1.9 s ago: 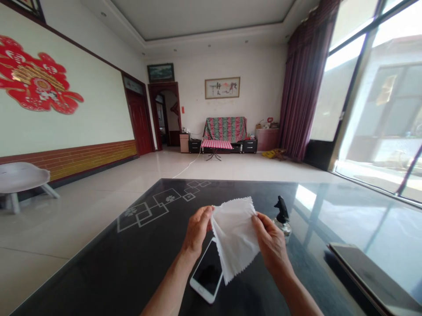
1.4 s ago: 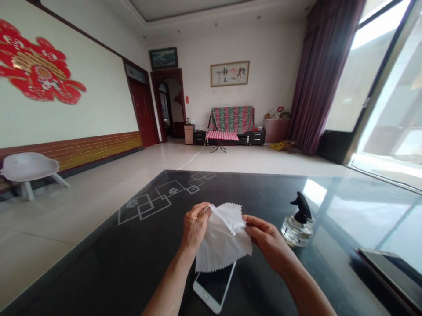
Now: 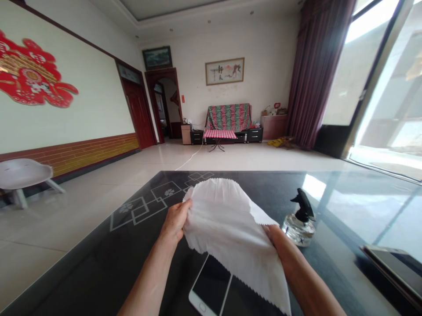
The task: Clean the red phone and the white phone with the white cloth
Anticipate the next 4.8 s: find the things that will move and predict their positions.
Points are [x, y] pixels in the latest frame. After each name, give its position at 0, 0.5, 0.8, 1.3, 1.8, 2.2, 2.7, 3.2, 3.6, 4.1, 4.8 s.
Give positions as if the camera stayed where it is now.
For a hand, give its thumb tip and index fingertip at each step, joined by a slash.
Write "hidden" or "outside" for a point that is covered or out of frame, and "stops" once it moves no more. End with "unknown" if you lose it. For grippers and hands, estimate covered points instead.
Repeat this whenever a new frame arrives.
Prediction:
white cloth: [231, 235] [224, 232] [225, 232] [224, 230] [227, 229] [232, 238] [229, 244] [227, 236] [230, 238] [233, 236] [232, 236]
left hand: [194, 200]/[193, 206] [184, 196]/[177, 186] [190, 211]/[193, 195] [184, 206]/[188, 202] [185, 199]/[186, 202] [200, 203]/[199, 211] [238, 226]/[233, 227] [219, 210]/[223, 211] [220, 216]/[224, 212] [223, 217]/[226, 216] [218, 221]/[219, 224]

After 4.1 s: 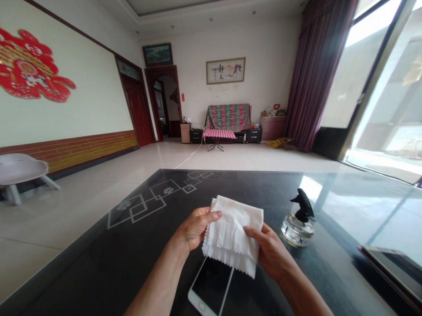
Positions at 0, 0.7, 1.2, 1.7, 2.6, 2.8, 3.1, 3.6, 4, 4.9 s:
white cloth: [233, 234] [232, 234] [242, 216] [227, 221] [223, 221] [217, 218] [212, 214] [219, 215] [224, 222] [212, 210]
clear spray bottle with black trigger: [299, 222] [299, 222] [299, 222] [299, 222] [299, 222] [290, 221] [252, 246] [248, 265] [251, 262] [252, 268]
left hand: [224, 216]/[227, 215] [219, 219]/[220, 223] [216, 204]/[227, 204] [217, 208]/[220, 208] [211, 210]/[213, 209] [206, 207]/[207, 206] [202, 204]/[204, 204] [215, 204]/[216, 209] [224, 209]/[224, 216] [204, 199]/[206, 199]
right hand: [245, 227]/[241, 220] [257, 225]/[249, 217] [249, 222]/[245, 213] [236, 228]/[230, 230] [289, 213]/[296, 192] [286, 207]/[287, 197] [255, 221]/[248, 214] [236, 241]/[231, 238] [239, 236]/[235, 234] [235, 250]/[235, 255]

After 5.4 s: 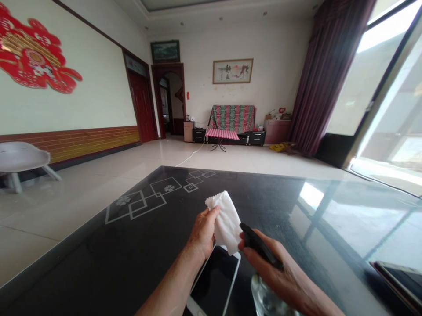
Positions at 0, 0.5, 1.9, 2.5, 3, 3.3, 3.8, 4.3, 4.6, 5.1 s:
white cloth: [226, 221] [219, 215] [223, 229] [249, 236] [262, 250] [263, 250] [268, 251] [249, 247] [238, 258] [238, 263]
clear spray bottle with black trigger: [267, 280] [293, 242] [292, 225] stops
white phone: [215, 282] [215, 282] [215, 282] [215, 282] [216, 286] [226, 290] [237, 300] [241, 301] [242, 309] [243, 312]
left hand: [220, 206]/[222, 209] [206, 205]/[210, 206] [217, 214]/[218, 215] [221, 250]/[222, 219] outside/[220, 253] outside/[227, 254] outside/[236, 249] outside/[229, 245] outside/[229, 246] outside/[231, 248]
right hand: [245, 246]/[244, 249] [285, 216]/[284, 207] unknown

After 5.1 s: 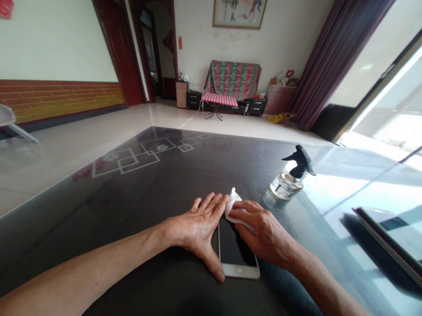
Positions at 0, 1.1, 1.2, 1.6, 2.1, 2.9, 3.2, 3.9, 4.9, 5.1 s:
white cloth: [235, 208] [218, 226] [219, 227] [217, 211] [219, 207] [221, 199] [217, 197] [222, 214] [223, 187] [220, 183]
white phone: [237, 244] [225, 221] [226, 221] [225, 226] [225, 228] [226, 229] [225, 229] [225, 226] [230, 220] [228, 214]
left hand: [222, 279]/[229, 197] [205, 257]/[218, 186] [205, 256]/[218, 186] [206, 257]/[214, 188] [210, 260]/[208, 198] [214, 263]/[213, 214] [214, 260]/[213, 217] [214, 261]/[211, 219] [217, 247]/[220, 207] [217, 245]/[218, 206]
right hand: [241, 223]/[229, 224] [229, 252]/[211, 250] [230, 255]/[210, 252] [228, 228]/[214, 225] [229, 221]/[215, 219] [227, 213]/[216, 209] [224, 209]/[211, 206] [231, 233]/[217, 221] [231, 198]/[221, 194] [228, 194]/[217, 190]

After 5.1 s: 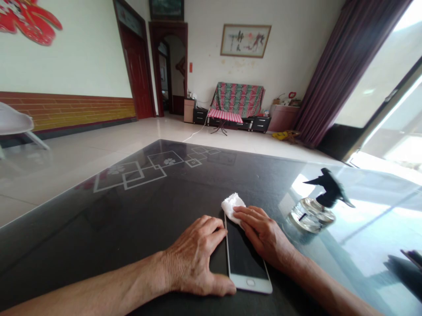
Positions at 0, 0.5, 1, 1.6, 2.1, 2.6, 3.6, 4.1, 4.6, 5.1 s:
white cloth: [233, 207] [240, 237] [232, 218] [237, 225] [237, 208] [246, 207] [247, 210] [241, 229] [235, 211] [231, 223]
left hand: [235, 298]/[233, 238] [235, 301]/[233, 243] [235, 296]/[235, 240] [235, 297]/[235, 240] [234, 294]/[233, 238] [234, 294]/[233, 238] [233, 294]/[234, 239] [231, 291]/[234, 245] [234, 293]/[230, 247] [234, 294]/[223, 246]
right hand: [244, 223]/[231, 216] [257, 261]/[246, 264] [238, 228]/[227, 229] [247, 242]/[234, 243] [238, 216]/[229, 215] [250, 213]/[238, 210] [252, 215]/[239, 214] [248, 235]/[238, 241] [237, 217]/[223, 213] [241, 239]/[224, 237]

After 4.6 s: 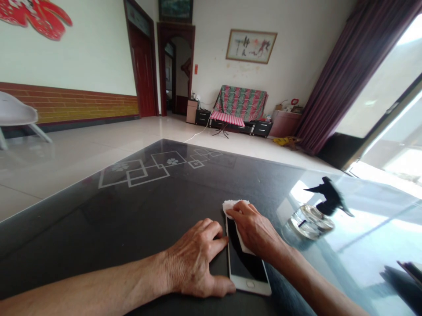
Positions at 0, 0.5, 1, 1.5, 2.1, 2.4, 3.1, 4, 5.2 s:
white cloth: [236, 213] [232, 224] [242, 253] [238, 258] [239, 262] [247, 270] [263, 258] [254, 213] [247, 235]
white phone: [245, 254] [243, 252] [242, 244] [242, 244] [242, 245] [243, 246] [245, 249] [245, 250] [246, 253]
left hand: [234, 293]/[231, 248] [234, 294]/[224, 247] [235, 295]/[231, 228] [232, 301]/[234, 231] [231, 304]/[234, 231] [230, 304]/[233, 230] [235, 299]/[232, 229] [236, 298]/[233, 230] [238, 297]/[234, 237]
right hand: [238, 219]/[225, 215] [242, 241]/[225, 238] [252, 280]/[234, 273] [249, 288]/[234, 288] [251, 301]/[233, 299] [265, 295]/[249, 309] [280, 277]/[261, 287] [257, 218]/[242, 217] [248, 234]/[233, 236]

